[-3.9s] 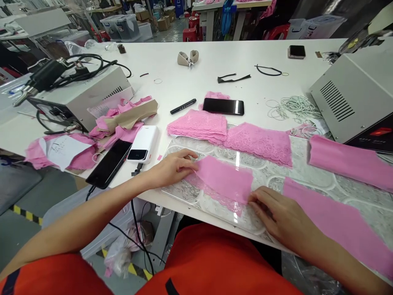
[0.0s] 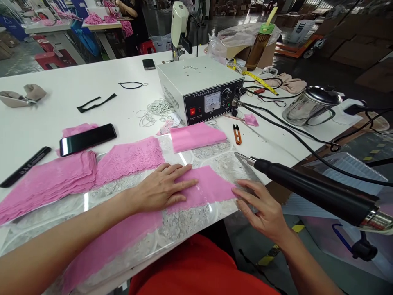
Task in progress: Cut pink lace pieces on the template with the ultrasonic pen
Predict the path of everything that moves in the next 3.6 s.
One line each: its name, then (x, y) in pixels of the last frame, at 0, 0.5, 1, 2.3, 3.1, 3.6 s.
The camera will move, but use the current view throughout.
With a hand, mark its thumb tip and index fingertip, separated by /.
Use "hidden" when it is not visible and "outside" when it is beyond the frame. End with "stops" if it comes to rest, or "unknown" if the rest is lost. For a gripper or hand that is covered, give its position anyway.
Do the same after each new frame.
black ultrasonic cutting pen: (307, 189) (307, 189) (307, 189) (307, 189) (345, 184) (348, 203)
left hand: (187, 199)/(198, 181) (188, 198)/(197, 181) (213, 204)/(223, 189) stops
right hand: (239, 199)/(232, 190) (240, 196)/(234, 184) (246, 202)/(239, 198) (264, 189)/(268, 175) (325, 173)/(316, 158) (333, 189)/(322, 185)

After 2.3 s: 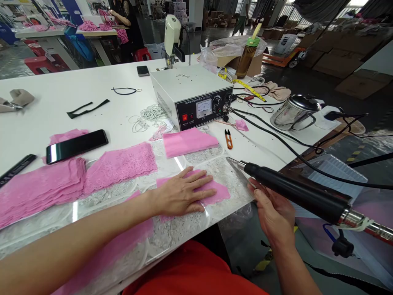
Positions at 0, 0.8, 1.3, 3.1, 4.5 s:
black ultrasonic cutting pen: (292, 190) (322, 187) (322, 206) (209, 251) (143, 285)
left hand: (205, 212)/(214, 192) (206, 211)/(215, 192) (206, 211)/(214, 193) (159, 219)/(173, 214) (160, 248)/(175, 226)
right hand: (254, 192)/(257, 179) (307, 176)/(299, 162) (313, 192)/(304, 187) (248, 219)/(237, 203) (210, 239)/(202, 215)

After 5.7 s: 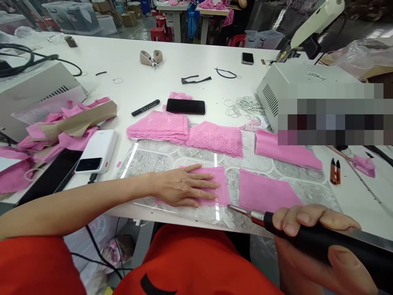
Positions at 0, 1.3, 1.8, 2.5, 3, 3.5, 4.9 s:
black ultrasonic cutting pen: (329, 242) (318, 237) (263, 229) (185, 218) (175, 214) hidden (238, 160)
left hand: (199, 207)/(215, 201) (197, 210)/(213, 204) (173, 192)/(185, 189) (167, 200)/(178, 192) (166, 200)/(178, 193) (165, 199)/(177, 191) (163, 202)/(177, 190)
right hand: (337, 248)/(325, 225) (321, 243)/(320, 230) unknown

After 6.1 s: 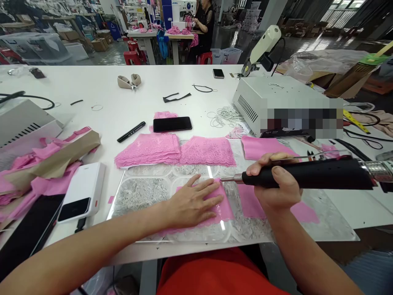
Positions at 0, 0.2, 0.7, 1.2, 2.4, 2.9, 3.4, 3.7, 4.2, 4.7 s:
black ultrasonic cutting pen: (304, 175) (306, 175) (304, 175) (300, 174) (325, 199) (323, 194) (309, 185) (306, 183) (294, 181) (268, 179)
left hand: (217, 215)/(222, 198) (216, 215)/(221, 198) (217, 215)/(222, 199) (218, 215)/(223, 199) (217, 215)/(223, 200) (215, 215)/(221, 197) (212, 213)/(217, 196) (212, 213)/(217, 197) (177, 221)/(187, 201) (170, 226)/(180, 208)
right hand: (273, 169)/(273, 161) (274, 168)/(274, 161) (272, 169)/(273, 160) (268, 168)/(270, 163) (300, 197)/(293, 185) (296, 188)/(292, 179) (282, 178)/(280, 172) (276, 176)/(277, 173) (273, 175)/(276, 169) (243, 173)/(246, 166)

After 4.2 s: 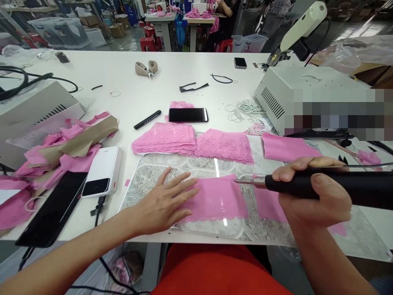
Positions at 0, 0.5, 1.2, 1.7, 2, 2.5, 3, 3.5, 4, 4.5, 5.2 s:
black ultrasonic cutting pen: (335, 186) (303, 179) (289, 177) (266, 174) (258, 175) (243, 180) (237, 185) (234, 183) (221, 195) (215, 205) (202, 216)
left hand: (189, 210)/(199, 193) (182, 214)/(192, 198) (182, 218)/(192, 200) (180, 222)/(190, 203) (181, 224)/(191, 203) (182, 233)/(192, 210) (174, 242)/(184, 218) (174, 243)/(185, 220) (170, 254)/(182, 228) (165, 266)/(177, 237) (163, 268)/(176, 237)
right hand: (306, 177)/(311, 170) (271, 170)/(274, 164) (263, 169)/(267, 164) (240, 167)/(246, 164) (232, 168)/(238, 161) (224, 174)/(229, 165) (222, 180)/(225, 169) (217, 177)/(224, 172) (207, 189)/(215, 180) (204, 199)/(211, 187) (186, 212)/(196, 201)

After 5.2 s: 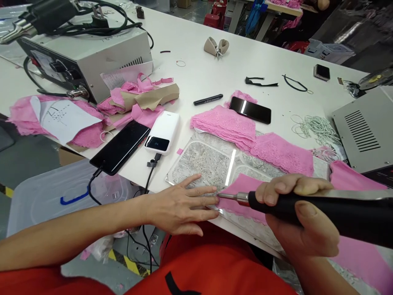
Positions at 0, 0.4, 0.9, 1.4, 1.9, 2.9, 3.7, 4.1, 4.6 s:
black ultrasonic cutting pen: (322, 213) hidden outside outside outside outside outside outside outside
left hand: (204, 236)/(217, 216) (217, 215)/(239, 212) (306, 228)/(310, 218) (312, 227)/(313, 215) (307, 225)/(312, 215) (302, 198)/(321, 207) (356, 251)/(359, 240) (355, 251)/(361, 241) (360, 251)/(361, 240)
right hand: (296, 201)/(300, 194) outside outside outside outside outside outside outside outside

